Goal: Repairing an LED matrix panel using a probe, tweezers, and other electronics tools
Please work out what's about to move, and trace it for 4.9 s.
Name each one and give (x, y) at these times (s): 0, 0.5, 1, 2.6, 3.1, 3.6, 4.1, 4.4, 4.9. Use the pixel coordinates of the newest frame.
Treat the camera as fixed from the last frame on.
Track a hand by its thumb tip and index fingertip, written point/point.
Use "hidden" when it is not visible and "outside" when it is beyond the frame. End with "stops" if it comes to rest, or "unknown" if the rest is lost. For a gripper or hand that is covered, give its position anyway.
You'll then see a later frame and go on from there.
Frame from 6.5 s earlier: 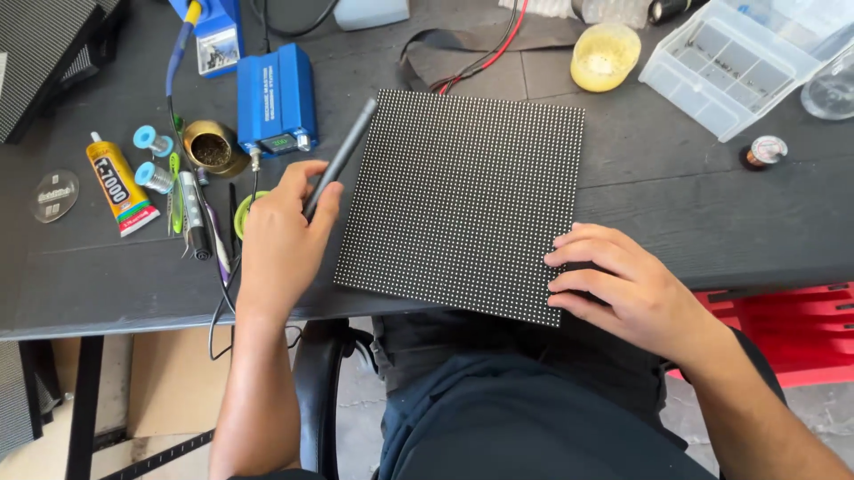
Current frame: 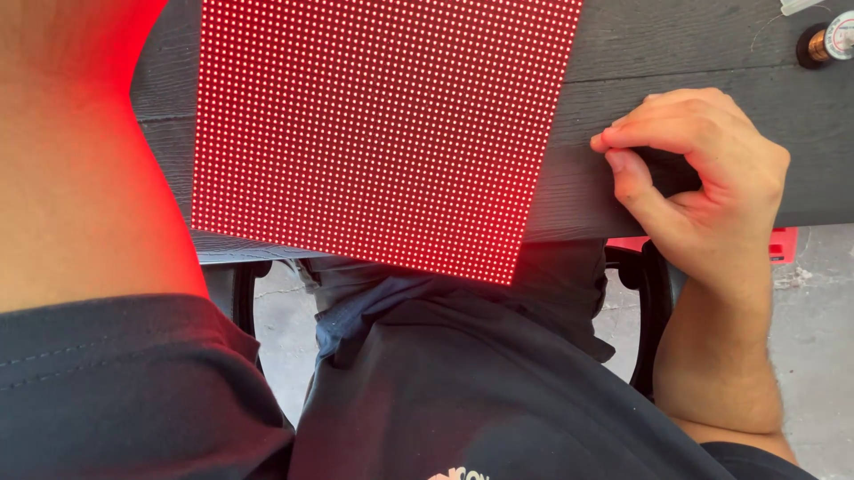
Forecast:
black curved tweezers: hidden hidden hidden hidden outside outside outside (124, 164) (414, 227)
right hand: (615, 135)/(612, 142) (619, 126)/(625, 133) (601, 114)/(607, 130) (660, 109)/(644, 95) (632, 100)/(624, 84) (634, 111)/(626, 93) (632, 110)/(627, 92) (627, 113)/(624, 97) (645, 196)/(617, 175)

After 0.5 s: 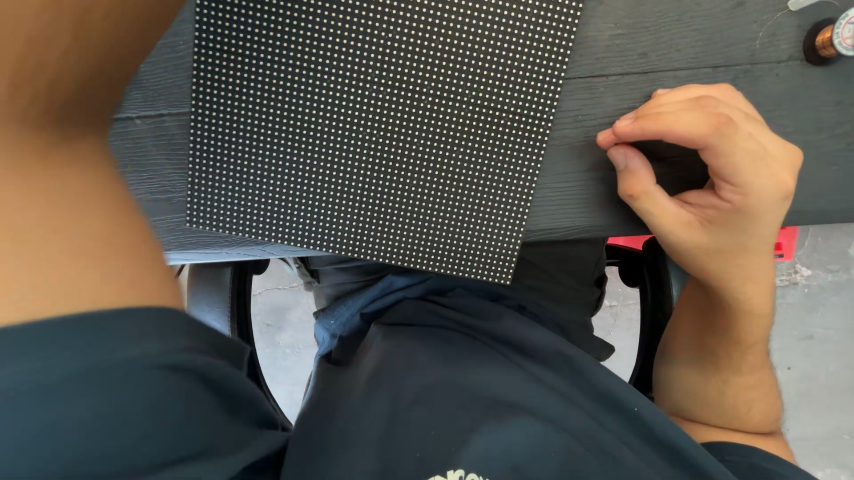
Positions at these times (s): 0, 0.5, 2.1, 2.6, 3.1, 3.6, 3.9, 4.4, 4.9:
black curved tweezers: hidden hidden hidden outside outside outside (112, 165) (409, 228) (660, 282)
right hand: (618, 126)/(624, 133) (600, 113)/(606, 130) (660, 108)/(643, 94) (631, 98)/(623, 82) (633, 110)/(626, 91) (632, 109)/(627, 90) (627, 112)/(623, 96) (643, 200)/(615, 177) (673, 270)/(622, 237)

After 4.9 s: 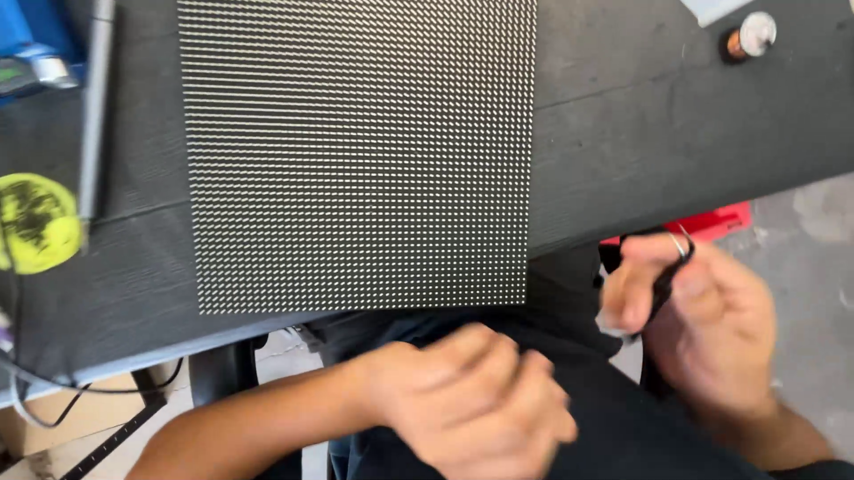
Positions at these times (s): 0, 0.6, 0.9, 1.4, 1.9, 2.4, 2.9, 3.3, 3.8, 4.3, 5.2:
black square LED matrix panel: (360, 140) (356, 139) (357, 145) (367, 141) (377, 143) (382, 142) (384, 137) (386, 134) (389, 130) (386, 128) (359, 129)
black curved tweezers: (663, 284) (555, 289) (580, 286) (583, 301) (582, 300) (572, 312) (566, 307) (564, 302) (559, 288) (558, 284) (713, 137)
left hand: (571, 418)/(550, 393) (495, 288)/(489, 262) (492, 280)/(485, 259) (495, 276)/(488, 256) (508, 279)/(502, 259) (507, 283)/(499, 264) (501, 279)/(497, 265) (499, 274)/(496, 262) (481, 258)/(498, 258) (480, 265)/(497, 259) (491, 273)/(497, 271)
right hand: (687, 280)/(629, 255) (590, 288)/(561, 262) (580, 278)/(541, 267) (573, 302)/(545, 279) (560, 278)/(548, 302) (556, 286)/(531, 310) (551, 288)/(523, 315) (550, 287)/(523, 323) (551, 288)/(532, 329) (548, 291)/(535, 334) (693, 164)/(690, 140)

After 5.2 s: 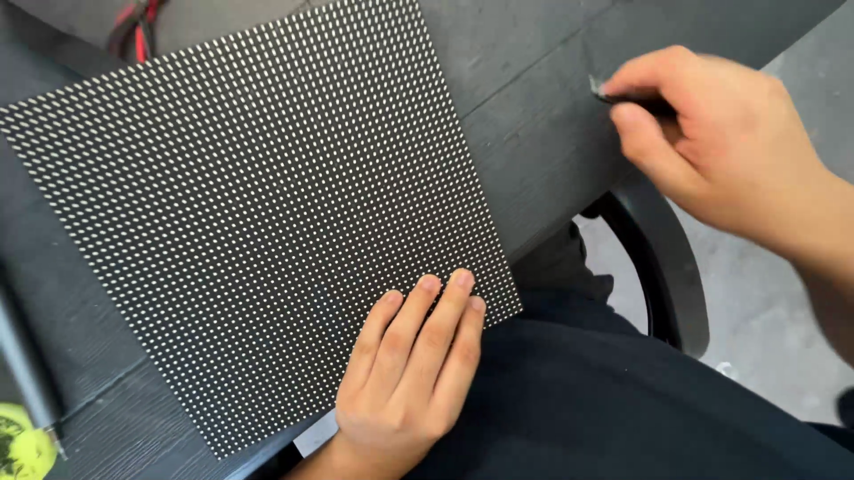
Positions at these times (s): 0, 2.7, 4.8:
black square LED matrix panel: (280, 213) (322, 243) (322, 243)
black curved tweezers: (640, 101) (649, 63) (649, 63)
right hand: (626, 113)/(615, 88) (543, 126)/(562, 135) (553, 209)/(544, 200)

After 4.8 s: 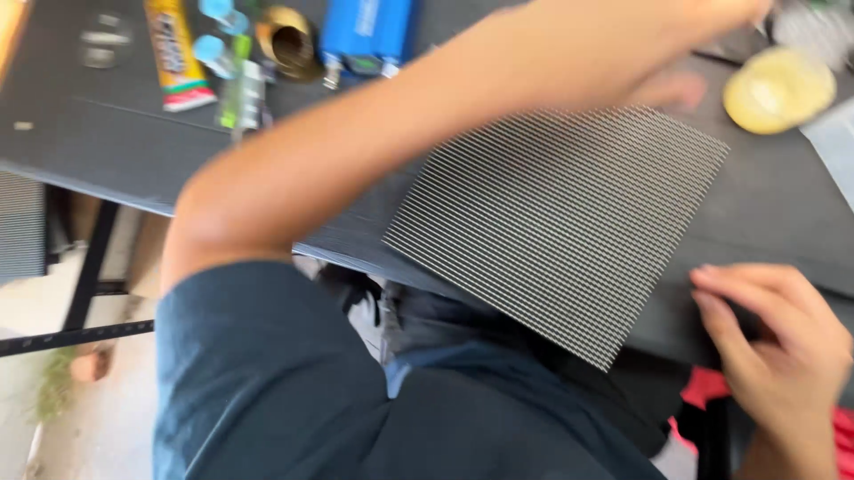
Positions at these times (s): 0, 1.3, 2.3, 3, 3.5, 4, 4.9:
gray pen-shaped electric screwdriver: hidden (527, 123) (622, 223) (616, 237) (625, 243) (623, 242) (626, 233)
left hand: (686, 105)/(749, 31) (619, 176)/(594, 148) (688, 253)/(688, 232) (685, 264)/(678, 238) (694, 265)/(687, 242) stops
right hand: (702, 288)/(703, 277) (672, 261)/(682, 238) (658, 268)/(728, 228) (665, 264)/(723, 227) (662, 268)/(723, 228) (664, 272)/(731, 229) (692, 262)/(709, 245)

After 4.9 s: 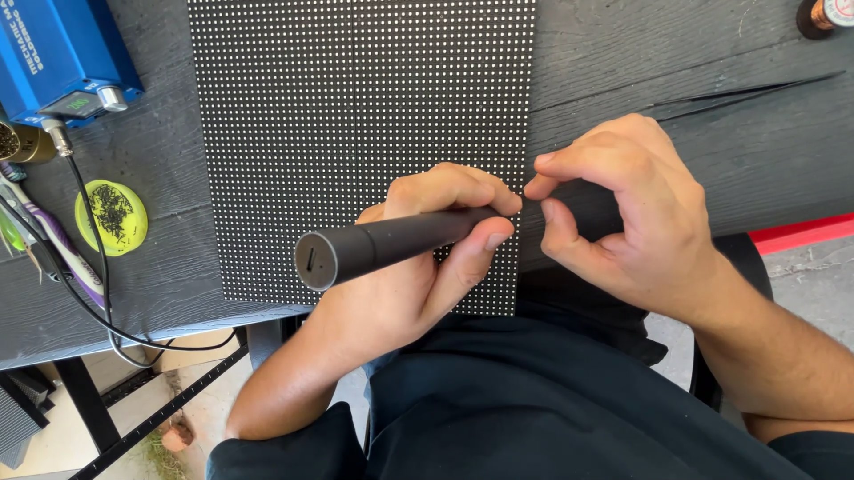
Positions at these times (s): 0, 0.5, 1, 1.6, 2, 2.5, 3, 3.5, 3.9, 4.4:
gray pen-shaped electric screwdriver: (407, 236) (353, 253) (278, 307) (245, 348) (220, 350) (276, 324) (299, 290) (319, 271) (312, 271) (263, 314)
left hand: (500, 232)/(495, 200) (467, 240)/(464, 218) (394, 284)/(380, 246) (334, 320)/(313, 285) (299, 315)/(289, 283) (295, 315)/(330, 293) (324, 308)/(324, 281) (346, 308)/(312, 281) (333, 302)/(311, 284) (305, 313)/(318, 278)
right hand: (544, 188)/(546, 166) (497, 219)/(519, 203) (484, 215)/(501, 217) (488, 279)/(496, 267) (478, 284)/(493, 272) (468, 291)/(487, 277) (468, 291)/(487, 276) (458, 296)/(475, 277) (463, 291)/(478, 279) (472, 295)/(484, 276)

